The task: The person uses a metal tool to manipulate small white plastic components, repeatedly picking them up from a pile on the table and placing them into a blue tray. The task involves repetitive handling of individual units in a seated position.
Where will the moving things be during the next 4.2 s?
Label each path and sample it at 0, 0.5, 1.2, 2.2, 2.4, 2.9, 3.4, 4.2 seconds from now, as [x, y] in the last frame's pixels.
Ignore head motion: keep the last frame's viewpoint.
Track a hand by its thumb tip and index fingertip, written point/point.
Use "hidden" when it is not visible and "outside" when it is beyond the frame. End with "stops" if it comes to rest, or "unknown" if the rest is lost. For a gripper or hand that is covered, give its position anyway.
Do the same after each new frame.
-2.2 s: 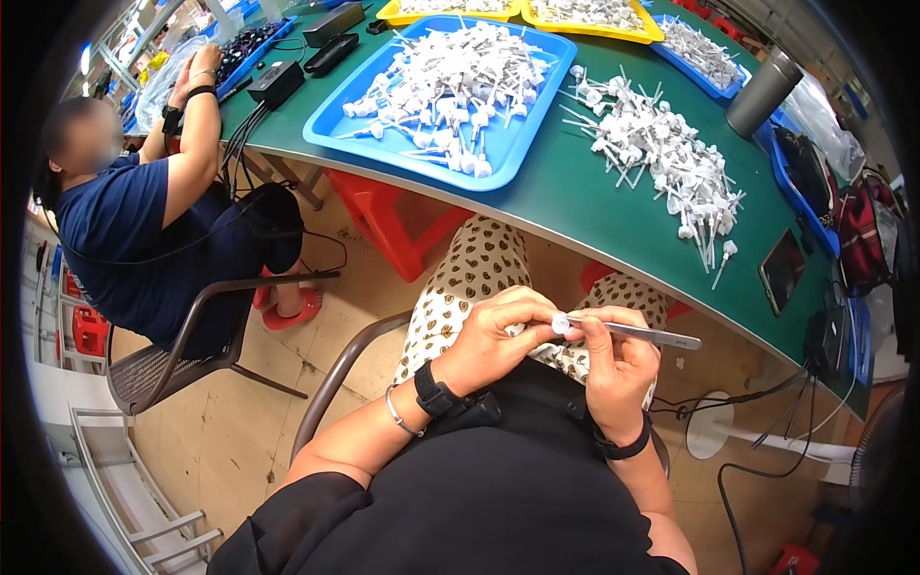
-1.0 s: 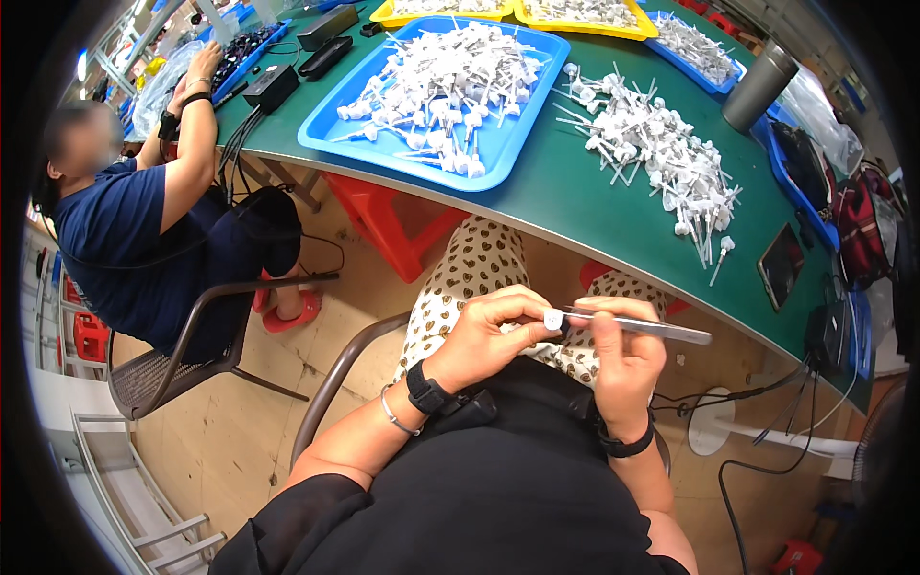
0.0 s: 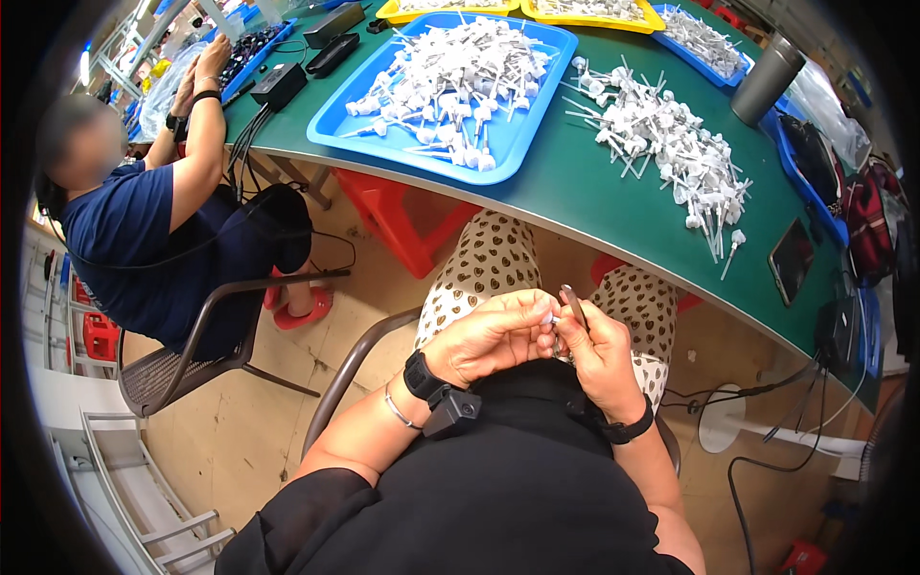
metal tweezers: [574, 308] [593, 302] [636, 294] [693, 295] [721, 295] [741, 302] [787, 310] [796, 312]
white plastic pump component: [552, 319] [562, 311] [568, 310] [465, 83] hidden hidden hidden hidden
left hand: [539, 293]/[556, 311] [568, 324]/[568, 305] [577, 325]/[569, 307] [479, 110]/[461, 81] [508, 88]/[500, 42] outside [730, 290]/[740, 284] [723, 251]/[719, 241]
right hand: [559, 320]/[554, 311] [571, 308]/[555, 299] [624, 292]/[593, 290] [703, 294]/[672, 273] [720, 296]/[702, 270] [744, 305]/[719, 294] [804, 317]/[789, 295] [803, 322]/[791, 287]

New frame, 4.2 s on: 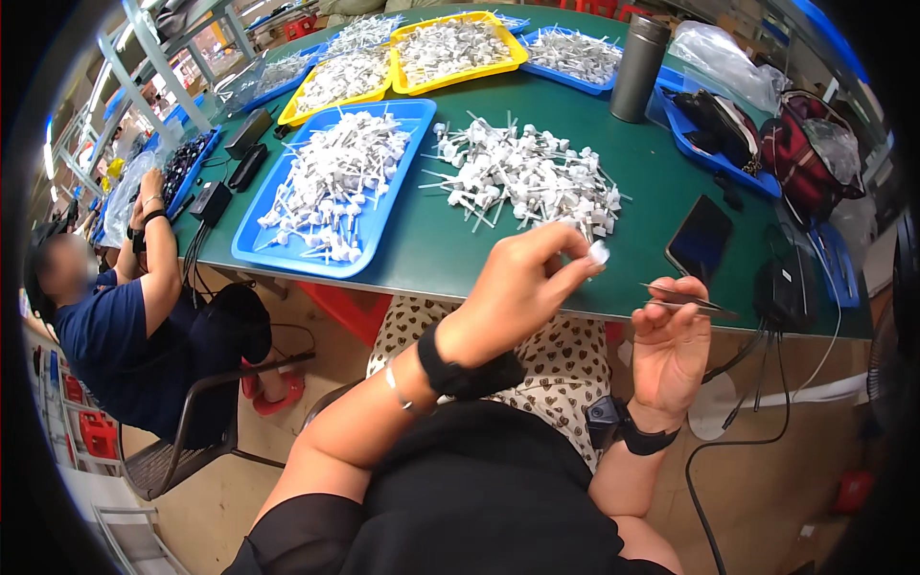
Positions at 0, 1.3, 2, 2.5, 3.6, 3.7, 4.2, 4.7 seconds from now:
metal tweezers: [690, 302] [533, 348] stops
white plastic pump component: [598, 253] [474, 355] stops
left hand: [590, 269]/[583, 260] [469, 369]/[474, 359] stops
right hand: [700, 310]/[679, 279] [485, 355]/[486, 344] stops

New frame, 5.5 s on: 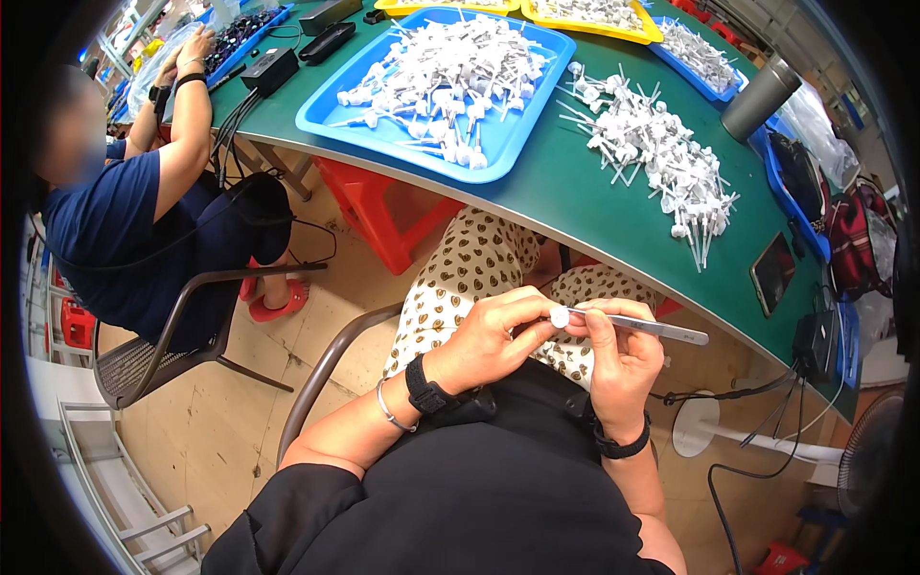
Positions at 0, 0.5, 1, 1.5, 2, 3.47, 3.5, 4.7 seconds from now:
right hand: [592, 314]/[594, 304] [583, 317]/[583, 311] [585, 319]/[588, 308] [586, 317]/[590, 305] [587, 315]/[589, 305] [583, 318]/[587, 309] [582, 318]/[587, 309] [605, 309]/[611, 293]

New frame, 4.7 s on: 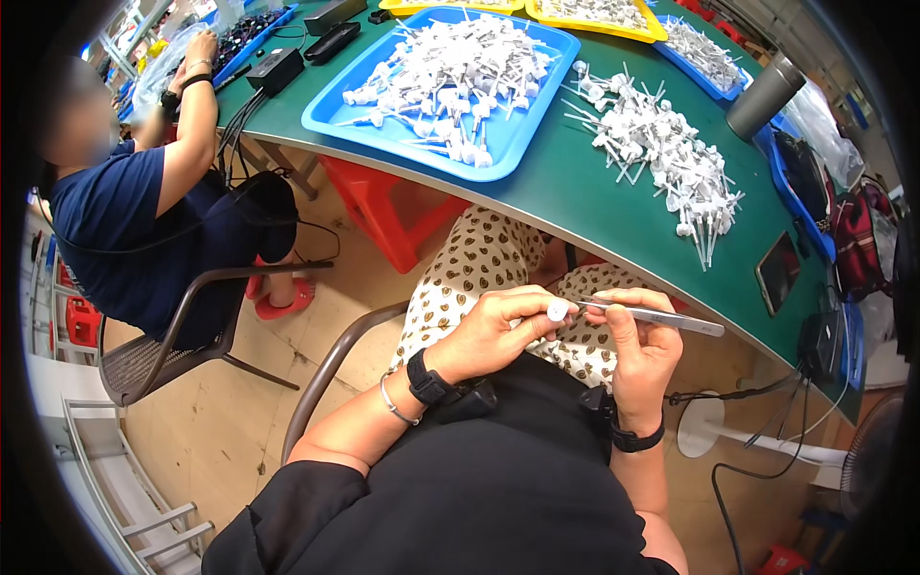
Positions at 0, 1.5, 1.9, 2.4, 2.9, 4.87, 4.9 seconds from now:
metal tweezers: [654, 316] [655, 316] [652, 315] [656, 311] [658, 307] [794, 366] [793, 360]
white plastic pump component: [558, 309] [549, 313] [553, 311] [559, 312] [496, 178] hidden hidden
left hand: [559, 319]/[575, 309] [536, 307]/[568, 291] [544, 310]/[566, 279] [551, 314]/[566, 295] [509, 208]/[508, 161] [715, 242]/[706, 223] [721, 241]/[706, 220]
right hand: [610, 307]/[616, 291] [614, 310]/[618, 291] [611, 309]/[617, 291] [620, 304]/[620, 289] [622, 300]/[622, 291] [806, 368]/[787, 324] [806, 366]/[786, 323]

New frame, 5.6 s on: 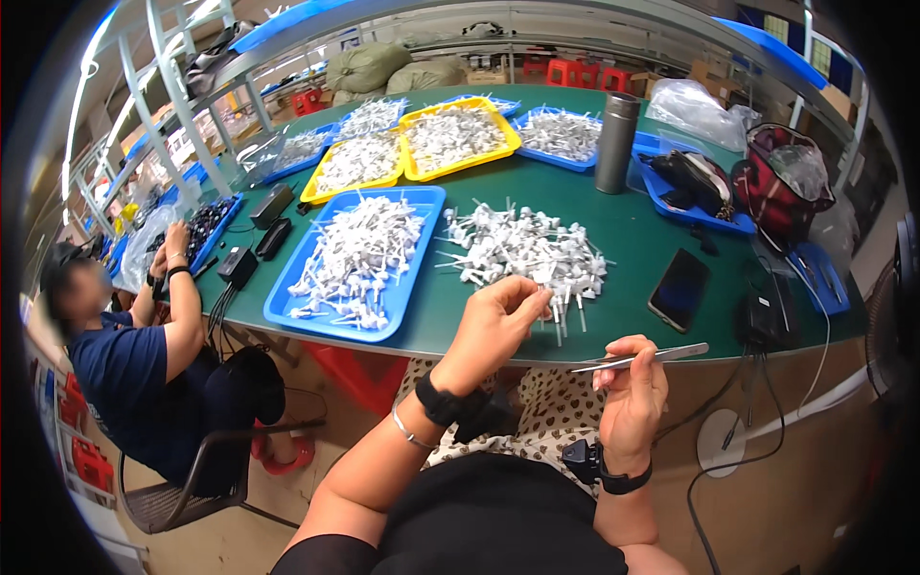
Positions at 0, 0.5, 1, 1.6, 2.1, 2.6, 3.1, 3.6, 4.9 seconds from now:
metal tweezers: [643, 358] [519, 393] [517, 394] [510, 402] [542, 386] [528, 406] stops
white plastic pump component: [542, 292] [487, 388] [487, 398] [480, 390] [467, 410] [472, 414] stops
left hand: [547, 297]/[544, 304] [483, 404]/[490, 403] [484, 411]/[495, 408] [473, 406]/[479, 400] [475, 419]/[487, 407] [476, 420]/[486, 404] [476, 420]/[489, 411] [475, 420]/[489, 413] [481, 427]/[489, 412]
right hand: [652, 348]/[614, 354] [509, 392]/[499, 378] [498, 400]/[488, 393] [495, 400]/[487, 379] [521, 394]/[516, 371] [488, 417]/[491, 404] [491, 409]/[489, 401] stops

